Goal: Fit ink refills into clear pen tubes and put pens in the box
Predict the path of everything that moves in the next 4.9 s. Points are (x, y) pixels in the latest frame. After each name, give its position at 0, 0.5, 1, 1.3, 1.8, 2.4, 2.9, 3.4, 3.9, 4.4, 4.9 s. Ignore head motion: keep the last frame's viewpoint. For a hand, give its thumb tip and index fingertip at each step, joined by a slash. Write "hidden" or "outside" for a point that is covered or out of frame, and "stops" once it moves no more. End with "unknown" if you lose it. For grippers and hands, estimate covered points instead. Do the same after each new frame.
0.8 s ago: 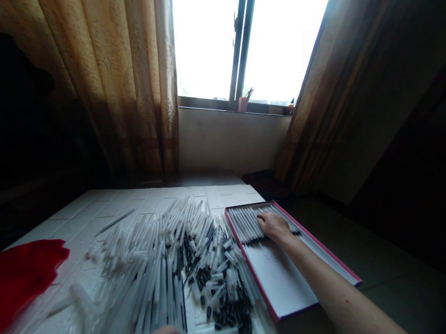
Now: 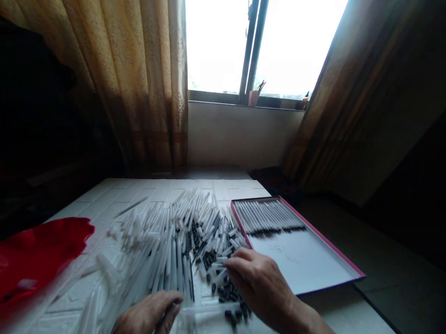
clear pen tube: hidden (205, 306) (232, 284) (217, 309) (225, 297) (227, 296) (235, 285) (250, 262) (254, 256) stops
right hand: (229, 267)/(224, 273) (215, 306)/(215, 306) (229, 285)/(231, 289) (223, 332)/(219, 329) (230, 321)/(226, 316) (233, 313)/(226, 313) (238, 295)/(234, 298) (247, 264)/(243, 268) (250, 258)/(247, 262) (252, 257)/(247, 259) (253, 256)/(248, 256)

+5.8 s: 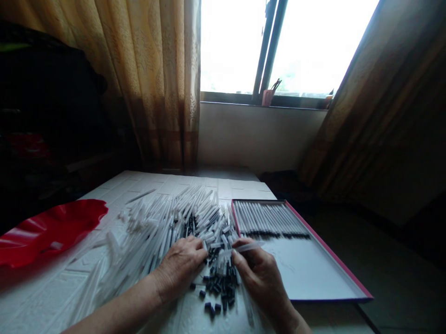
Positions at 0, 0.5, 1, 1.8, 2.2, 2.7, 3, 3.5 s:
clear pen tube: (239, 250) (241, 248) (242, 248) (237, 251) (244, 244) (245, 243) (242, 246) (231, 255)
black ink refill: hidden hidden hidden hidden (208, 264) (210, 262) (214, 260) (225, 255)
left hand: (204, 262)/(204, 264) (210, 262)/(208, 261) (185, 246)/(188, 252) (204, 256)/(212, 243) (204, 267)/(207, 276) (203, 266)/(205, 275) (204, 264)/(208, 270) (198, 254)/(205, 252)
right hand: (233, 251)/(230, 251) (236, 249)/(233, 250) (237, 250)/(233, 250) (231, 252)/(229, 256) (242, 238)/(239, 242) (244, 238)/(241, 240) (240, 240)/(238, 242) (225, 253)/(223, 250)

